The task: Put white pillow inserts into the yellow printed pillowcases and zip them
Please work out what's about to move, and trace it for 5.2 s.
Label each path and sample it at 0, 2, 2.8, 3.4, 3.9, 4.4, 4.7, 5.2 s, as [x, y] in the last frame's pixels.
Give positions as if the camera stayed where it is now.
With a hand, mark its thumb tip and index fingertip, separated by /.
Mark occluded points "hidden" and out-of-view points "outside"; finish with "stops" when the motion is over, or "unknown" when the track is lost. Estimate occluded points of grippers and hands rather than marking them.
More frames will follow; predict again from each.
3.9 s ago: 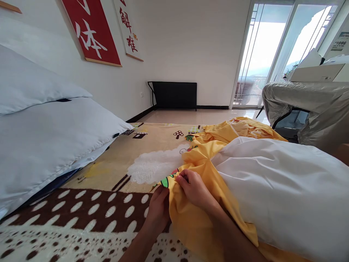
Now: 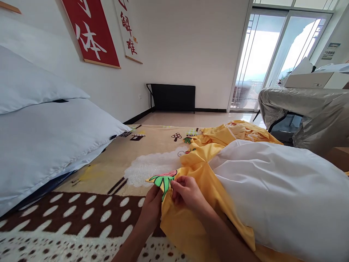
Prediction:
right hand: [170, 179]/[174, 187] [164, 197]/[165, 199] [170, 214]/[173, 216] [163, 190]/[170, 194] [170, 185]/[175, 188] [169, 189]/[172, 190] stops

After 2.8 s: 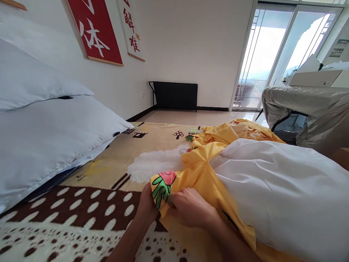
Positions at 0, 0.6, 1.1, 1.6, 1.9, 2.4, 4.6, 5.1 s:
yellow printed pillowcase: [204, 186] [206, 186] [207, 186] [207, 186] [208, 186] [208, 189] [214, 198] [206, 200]
left hand: [162, 181]/[160, 187] [167, 191]/[164, 185] [171, 190]/[166, 189] [166, 184]/[166, 182] [168, 182]/[170, 179] unknown
right hand: [172, 210]/[175, 212] [166, 186]/[172, 190] [173, 181]/[178, 185] [172, 186]/[174, 187] [172, 186]/[175, 188] [173, 184]/[173, 189] [221, 175]/[233, 175] [210, 182]/[215, 178]

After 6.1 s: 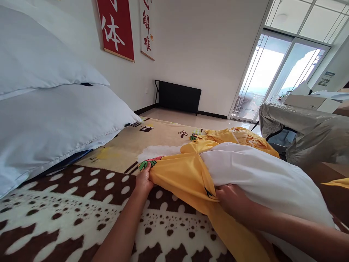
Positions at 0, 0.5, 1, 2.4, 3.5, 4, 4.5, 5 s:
yellow printed pillowcase: [196, 183] [196, 182] [192, 176] [193, 178] [193, 186] [188, 186] [186, 184] [203, 189]
white pillow insert: [264, 186] [265, 185] [260, 185] [260, 182] [248, 187] [249, 197] [246, 198] [267, 197]
left hand: [152, 163]/[153, 164] [158, 164]/[157, 164] [157, 164]/[156, 162] [199, 191]/[205, 197] [176, 183]/[178, 179] [177, 180]/[175, 177] [172, 180]/[173, 176] [168, 175]/[169, 172]
right hand: [221, 201]/[216, 202] [219, 196]/[209, 196] [213, 197]/[210, 198] [214, 211]/[205, 205] [199, 164]/[199, 168] [196, 157]/[201, 158] [196, 156]/[196, 159] [237, 186]/[231, 189]

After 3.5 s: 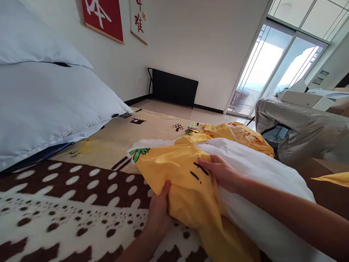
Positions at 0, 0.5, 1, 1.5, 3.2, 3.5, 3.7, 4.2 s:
yellow printed pillowcase: [188, 186] [184, 185] [181, 183] [199, 188] [181, 174] [200, 156] [241, 118] [232, 160]
white pillow insert: [256, 193] [254, 201] [251, 203] [267, 198] [247, 192] [296, 185] outside [313, 181]
left hand: [170, 181]/[172, 177] [170, 178]/[169, 175] [165, 179]/[166, 173] [161, 173]/[162, 168] unknown
right hand: [196, 162]/[196, 166] [193, 153]/[198, 154] [192, 152]/[193, 155] [238, 186]/[231, 189] [222, 142]/[221, 139] [267, 120]/[264, 118] [338, 108]/[332, 111] [282, 156]/[275, 150]

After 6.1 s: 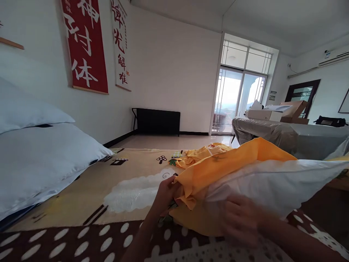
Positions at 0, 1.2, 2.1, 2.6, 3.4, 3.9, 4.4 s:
yellow printed pillowcase: [213, 173] [209, 171] [203, 174] [202, 168] [194, 177] [196, 170] [196, 176]
white pillow insert: hidden [263, 188] [276, 190] [271, 194] [281, 193] [274, 190] [276, 187]
left hand: [183, 181]/[182, 185] [190, 191]/[194, 184] [210, 194]/[208, 207] [205, 186]/[203, 195] [206, 159]/[207, 157] [220, 154]/[219, 155] [234, 162]/[234, 161]

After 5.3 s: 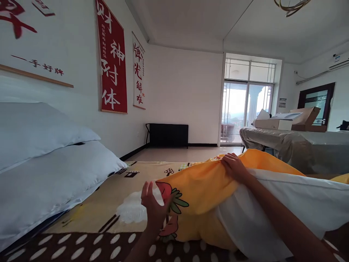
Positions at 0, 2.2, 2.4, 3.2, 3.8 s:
yellow printed pillowcase: [204, 189] [215, 183] [214, 182] [213, 181] [213, 179]
white pillow insert: [281, 207] [265, 207] [264, 206] [261, 203] [261, 204]
left hand: [173, 195]/[158, 183] [189, 201]/[189, 204] [188, 201]/[186, 203] [187, 192]/[187, 192] [187, 198]/[186, 198]
right hand: [222, 162]/[224, 168] [196, 196]/[194, 196] [195, 194]/[195, 197] stops

